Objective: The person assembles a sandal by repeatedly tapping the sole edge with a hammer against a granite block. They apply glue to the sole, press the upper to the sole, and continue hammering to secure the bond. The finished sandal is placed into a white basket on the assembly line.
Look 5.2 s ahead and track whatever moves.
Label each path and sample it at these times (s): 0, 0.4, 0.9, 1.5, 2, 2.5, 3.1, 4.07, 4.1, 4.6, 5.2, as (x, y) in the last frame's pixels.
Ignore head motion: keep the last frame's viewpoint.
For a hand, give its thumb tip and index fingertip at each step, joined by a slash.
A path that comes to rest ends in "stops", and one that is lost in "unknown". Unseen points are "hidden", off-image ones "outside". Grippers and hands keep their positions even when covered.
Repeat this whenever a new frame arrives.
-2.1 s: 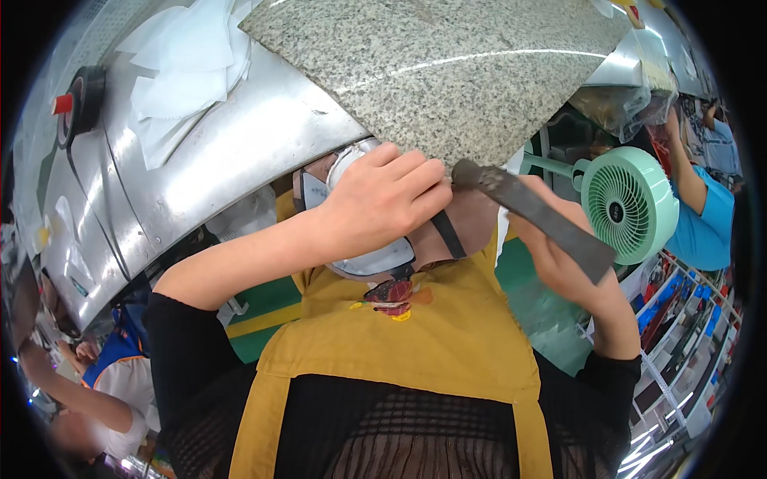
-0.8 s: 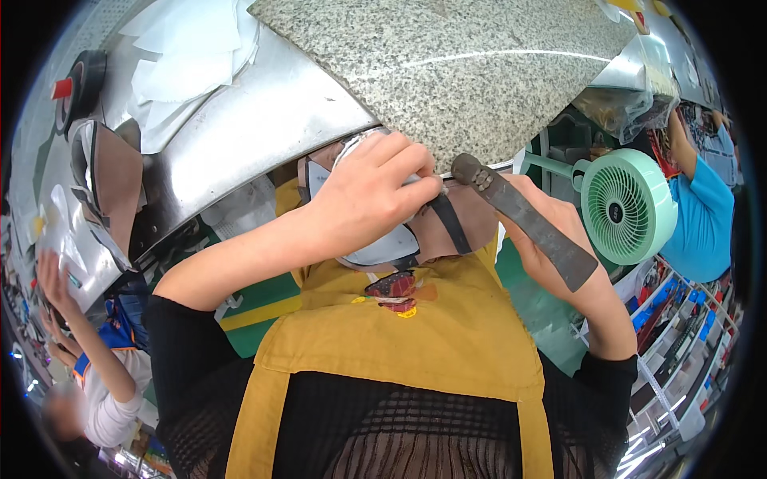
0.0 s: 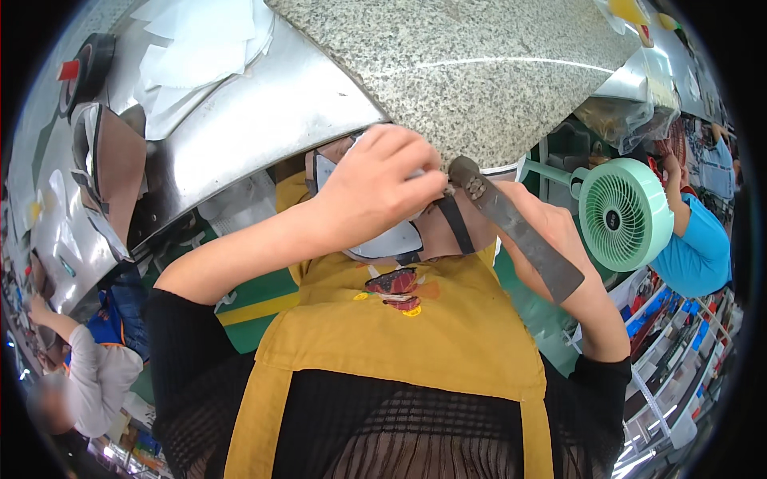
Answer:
hammer: (515, 225) (536, 207) (520, 207) (540, 205) (552, 202) (509, 73) (532, 78) stops
brown shoe upper with black straps: (436, 223) (438, 220) (438, 221) (448, 218) (441, 218) (422, 233) (353, 121) hidden hidden hidden hidden
left hand: (423, 196)/(440, 179) (423, 193)/(431, 176) (424, 189)/(427, 174) (413, 189)/(450, 180) (415, 191)/(435, 182) (394, 220)/(391, 201) (233, 14)/(276, 18) outside outside outside outside
right hand: (496, 232)/(487, 188) (503, 231)/(498, 184) (497, 218)/(490, 183) (540, 203)/(525, 196) (517, 224)/(512, 176) (507, 89)/(519, 71) (479, 182)/(463, 97) unknown

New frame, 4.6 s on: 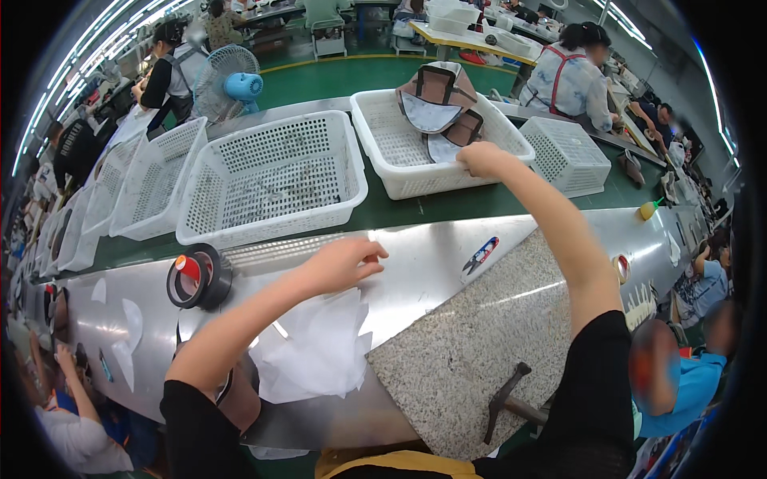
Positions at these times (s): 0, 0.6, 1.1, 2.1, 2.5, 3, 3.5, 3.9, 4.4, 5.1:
brown shoe upper with black straps: (435, 96) (435, 96) (480, 54) (598, 58) (473, 114) (461, 122) stops
brown shoe upper with black straps: (235, 398) (235, 398) (235, 398) (235, 398) (235, 398) (235, 398) (235, 398) (235, 398) (215, 439) (465, 388)
white plastic basket: (437, 146) (432, 141) (476, 105) (577, 108) (466, 150) (459, 160) stops
white plastic basket: hidden (433, 193) (430, 155) (364, 77) (255, 159) (254, 172) (255, 165) stops
left hand: (378, 269)/(381, 260) (410, 235)/(415, 229) (459, 182)/(462, 168) (351, 118)/(359, 98) (239, 222)/(236, 198) (274, 213)/(272, 195) (237, 222)/(230, 178) (187, 394)/(185, 378) (197, 434)/(185, 421) (404, 403)/(410, 407)
right hand: (473, 174)/(464, 168) (462, 184)/(458, 169) (519, 111)/(515, 101) (615, 126)/(613, 114) (479, 177)/(483, 177) (479, 215)/(473, 185) (507, 270)/(501, 251) (530, 356)/(528, 339) (530, 387)/(532, 375) (556, 351)/(561, 337)

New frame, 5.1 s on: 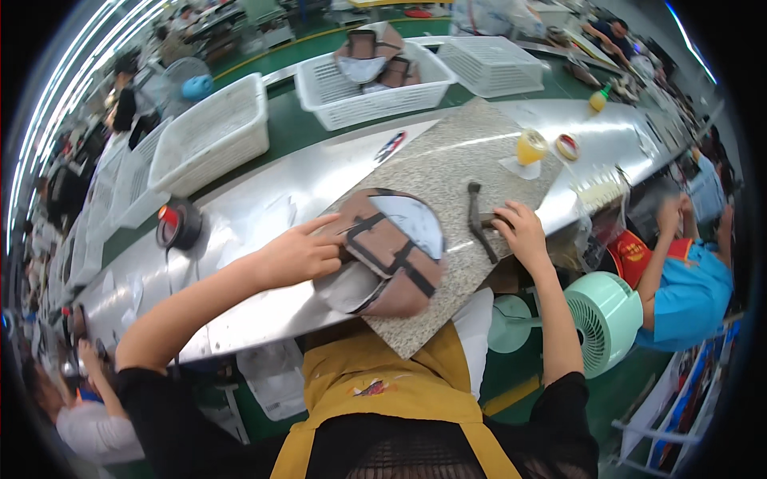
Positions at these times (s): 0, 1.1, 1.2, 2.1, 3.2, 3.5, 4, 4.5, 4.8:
brown shoe upper with black straps: (386, 254) (391, 261) (391, 261) (397, 268) (404, 276) (406, 277) (412, 273) stops
yellow glue bottle: (531, 147) (584, 185) (585, 202) (467, 246) (446, 262) (458, 283) (443, 205) (480, 237) (469, 271)
left hand: (320, 265)/(324, 267) (488, 170)/(497, 165) (479, 159)/(485, 150) (400, 259)/(406, 231) (406, 261)/(404, 239) (407, 261)/(407, 236) (402, 267)/(416, 241) stops
right hand: (497, 222)/(499, 207) (604, 179)/(586, 170) (605, 197)/(582, 185) (457, 254)/(475, 212) (433, 270)/(432, 229) (446, 290)/(450, 247) (432, 217)/(434, 180) (464, 251)/(470, 212) (457, 274)/(461, 232)

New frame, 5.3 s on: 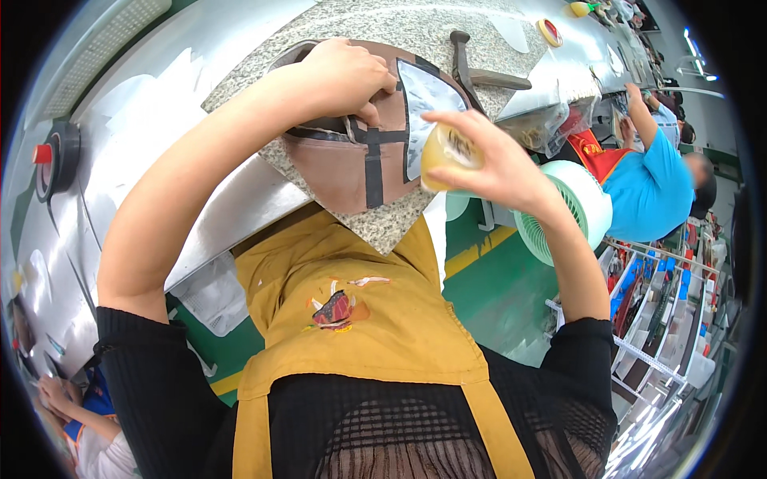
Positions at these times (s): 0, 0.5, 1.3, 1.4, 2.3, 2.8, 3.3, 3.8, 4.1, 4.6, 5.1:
brown shoe upper with black straps: (369, 132) (372, 130) (370, 130) (371, 130) (372, 133) (374, 132) (376, 132) (365, 136) (365, 134) (370, 119) (333, 58)
yellow glue bottle: (449, 156) (452, 109) (455, 148) (441, 158) (452, 74) (464, 131) (561, 63) (524, 29) (539, 25) stops
left hand: (365, 125)/(381, 91) (369, 123)/(384, 91) (365, 124)/(384, 88) (366, 123)/(385, 88) (366, 123)/(382, 88) (367, 125)/(382, 92) (367, 129)/(385, 92) (362, 135)/(381, 98) (362, 130)/(382, 94) (273, 173)/(302, 114) (231, 15)/(268, 19)
right hand: (445, 162)/(438, 109) (438, 122)/(438, 71) (437, 159)/(451, 100) (427, 169)/(439, 108) (436, 82)/(451, 34) (451, 141)/(470, 86) (543, 64)/(568, 37) (509, 25)/(531, 13) (518, 38)/(543, 22) (492, 95)/(500, 74) (515, 132)/(506, 112)

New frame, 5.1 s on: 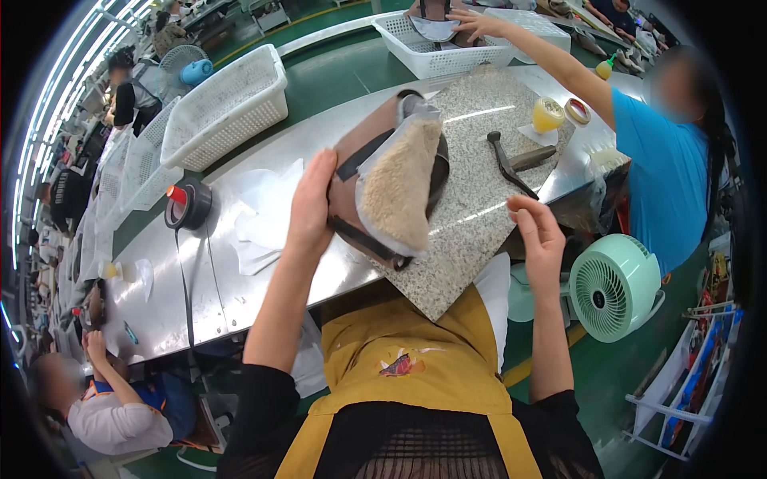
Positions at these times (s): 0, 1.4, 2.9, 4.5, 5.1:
brown shoe upper with black straps: (386, 180) (410, 193) (517, 341) (445, 334) (452, 320)
left hand: (327, 152)/(347, 155) (385, 232)/(354, 194) (506, 324)/(517, 303) (405, 339)/(401, 328) (446, 291)/(444, 287)
right hand: (522, 214)/(514, 199) (505, 207)/(510, 204) (575, 282)/(558, 268) (480, 319)/(482, 316) (468, 291)/(471, 286)

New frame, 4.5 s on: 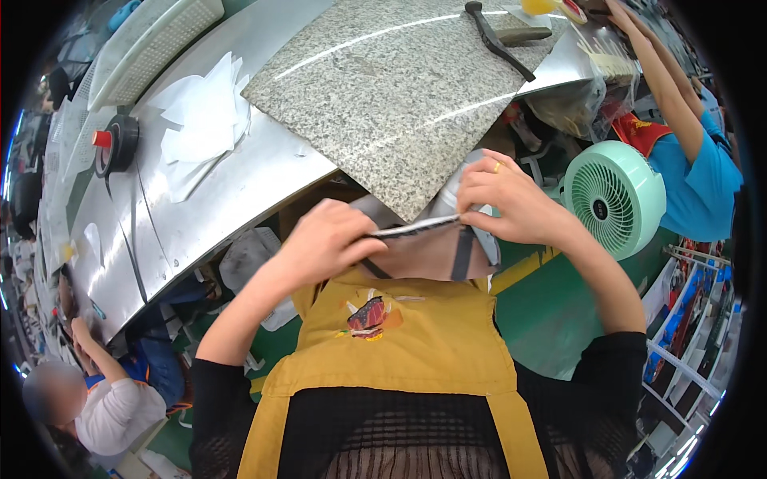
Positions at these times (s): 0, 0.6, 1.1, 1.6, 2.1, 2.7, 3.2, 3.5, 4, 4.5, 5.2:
hammer: (503, 38) (503, 38) (503, 38) (503, 38) (503, 38) (493, 53) (517, 184) (512, 182) (521, 175) (507, 184) (516, 188)
brown shoe upper with black straps: (425, 239) (432, 221) (436, 220) (442, 224) (442, 219) (444, 214) (438, 224) stops
left hand: (374, 249)/(368, 235) (422, 183)/(420, 178) (435, 184)/(433, 180) (436, 190)/(439, 181) (436, 183)/(441, 174) (433, 189)/(447, 174) (429, 198)/(447, 184) (424, 197)/(441, 185) (420, 201)/(435, 188) (417, 196)/(432, 182) (410, 197)/(430, 183)
right hand: (469, 219)/(473, 215) (452, 182)/(455, 176) (459, 178)/(462, 174) (462, 186)/(465, 178) (462, 179)/(463, 169) (503, 56)/(499, 41) (509, 204)/(491, 170) (505, 199)/(485, 167) (507, 204)/(486, 172) (500, 197)/(480, 175) (499, 213)/(476, 175)

